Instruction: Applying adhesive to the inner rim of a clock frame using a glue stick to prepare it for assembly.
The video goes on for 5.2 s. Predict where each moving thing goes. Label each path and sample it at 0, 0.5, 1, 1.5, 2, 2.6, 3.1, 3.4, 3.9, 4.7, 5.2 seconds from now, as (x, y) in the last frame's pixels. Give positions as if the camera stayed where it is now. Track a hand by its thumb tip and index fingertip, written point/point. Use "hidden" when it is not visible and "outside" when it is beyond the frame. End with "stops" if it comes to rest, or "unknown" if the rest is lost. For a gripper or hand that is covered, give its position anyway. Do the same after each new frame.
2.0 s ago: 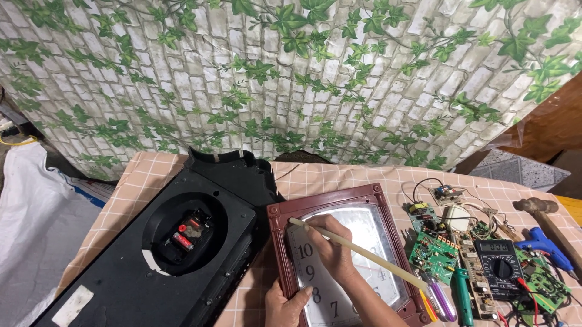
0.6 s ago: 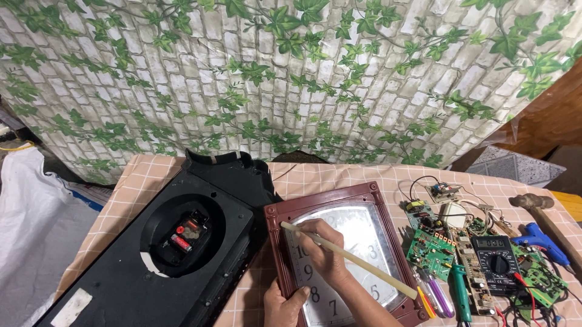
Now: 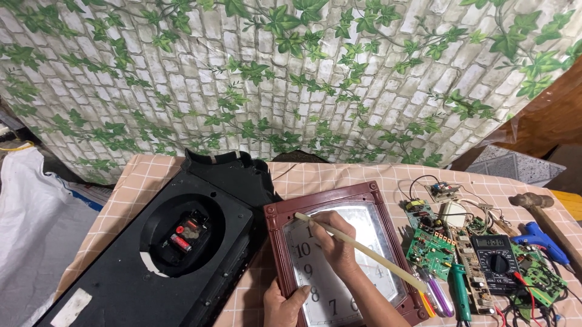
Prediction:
long yellowish glue stick: (360, 250) (353, 257) (345, 264) (356, 260) (363, 254) (348, 263) (443, 285) (544, 326) outside (550, 324) (495, 294)
right hand: (311, 224)/(311, 225) (302, 230)/(302, 231) (295, 238)/(296, 236) (307, 230)/(307, 230) (315, 226)/(315, 227) (299, 235)/(300, 234) (384, 237)/(384, 231) (491, 267)/(494, 266) (494, 276)/(497, 277) (491, 278)/(494, 279) (447, 247)/(450, 245)

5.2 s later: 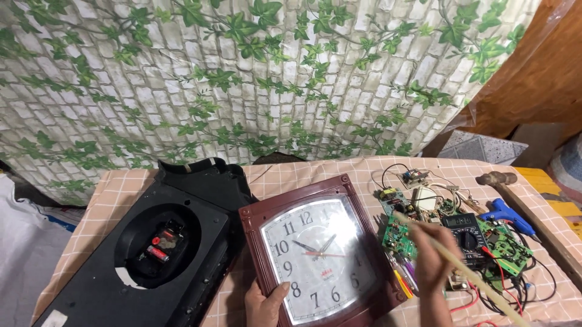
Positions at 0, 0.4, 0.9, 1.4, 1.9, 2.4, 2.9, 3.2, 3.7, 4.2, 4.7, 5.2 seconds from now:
long yellowish glue stick: (457, 266) (349, 244) (337, 243) (339, 240) (344, 238) (346, 236) (348, 236) (351, 235) stops
right hand: (413, 227)/(415, 225) (298, 219)/(298, 216) (287, 221)/(288, 220) (294, 216)/(294, 218) (299, 213)/(300, 214) (301, 213)/(303, 215) (303, 213)/(303, 213) (306, 212)/(306, 212) (311, 210)/(312, 212) (310, 211)/(311, 211) stops

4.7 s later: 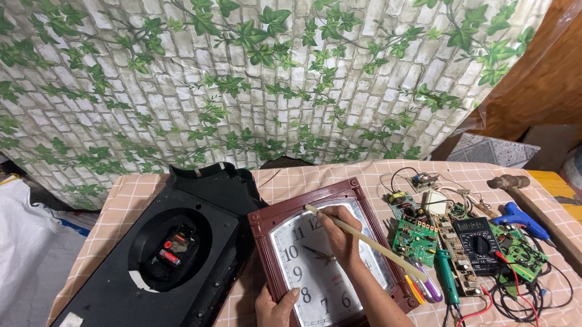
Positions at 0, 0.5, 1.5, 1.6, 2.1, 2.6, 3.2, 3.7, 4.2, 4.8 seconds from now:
long yellowish glue stick: (366, 241) (364, 240) (370, 238) (370, 238) (398, 241) (545, 299) (526, 309) (525, 313) (526, 311) (518, 304)
left hand: (295, 288)/(287, 276) (295, 288)/(288, 277) (295, 289)/(287, 275) (295, 289)/(287, 275) (294, 288)/(288, 274) (294, 288)/(285, 275) (295, 286)/(281, 270) (288, 274)/(251, 257) (283, 255)/(272, 245) (283, 249)/(270, 241)
right hand: (319, 215)/(320, 216) (317, 215)/(318, 217) (322, 213)/(323, 214) (323, 213)/(323, 214) (345, 214)/(343, 210) (465, 255)/(467, 255) (468, 269)/(470, 270) (468, 272)/(469, 272) stops

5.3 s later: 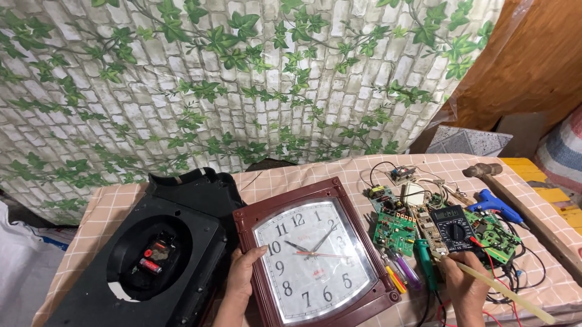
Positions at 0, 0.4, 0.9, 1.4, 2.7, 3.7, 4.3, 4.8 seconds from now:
maroon-framed wall clock: (310, 257) (310, 258) (309, 258) (310, 258) (322, 251) (348, 241) stops
long yellowish glue stick: (493, 286) (491, 287) (447, 262) (351, 234) (378, 237) (420, 250) (424, 245) (420, 242)
left hand: (264, 248)/(246, 246) (264, 249)/(251, 245) (263, 248)/(244, 248) (263, 247)/(244, 248) (282, 233)/(281, 222) (314, 212)/(312, 204) (310, 216)/(295, 203) (313, 214)/(314, 205)
right hand: (444, 259)/(445, 261) (445, 262)/(445, 260) (397, 230)/(400, 226) (305, 205)/(307, 208) (340, 202)/(342, 205) (390, 204)/(392, 204) (398, 206)/(397, 207) (396, 206)/(396, 209)

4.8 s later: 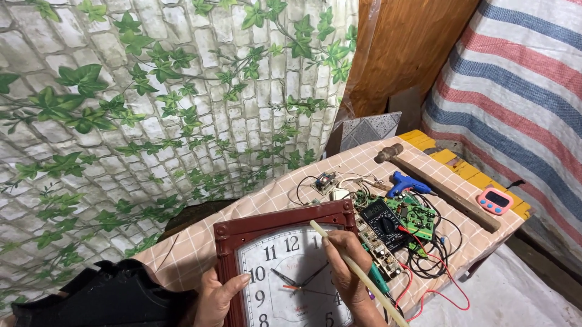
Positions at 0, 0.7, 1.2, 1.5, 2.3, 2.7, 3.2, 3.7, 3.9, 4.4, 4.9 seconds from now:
long yellowish glue stick: (359, 273) (352, 275) (352, 277) (353, 277) (352, 276) (352, 277) (354, 277) (358, 277) (361, 278) (411, 283) (450, 299)
right hand: (326, 242)/(327, 244) (319, 243)/(321, 245) (318, 245)/(319, 245) (317, 245)/(319, 245) (317, 245)/(318, 244) (317, 245)/(318, 244) (318, 244)/(320, 246) (321, 244)/(322, 245) (323, 244)/(324, 246) (364, 240)/(366, 238) (398, 264)/(399, 266)

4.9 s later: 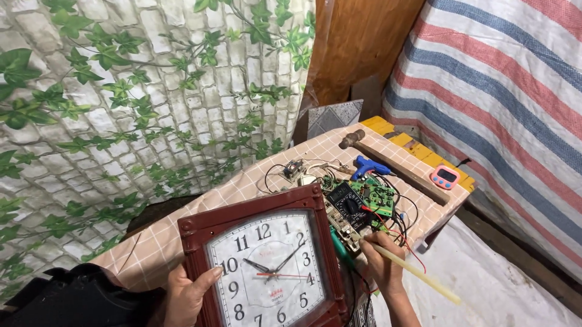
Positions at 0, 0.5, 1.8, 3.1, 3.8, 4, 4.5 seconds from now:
long yellowish glue stick: (407, 268) (396, 265) (391, 267) (391, 267) (390, 271) (376, 261) (331, 261)
right hand: (362, 241)/(363, 243) (357, 243)/(357, 245) (355, 245)/(357, 247) (355, 246)/(357, 247) (359, 240)/(361, 243) (344, 232)/(346, 231) (294, 230)/(297, 231)

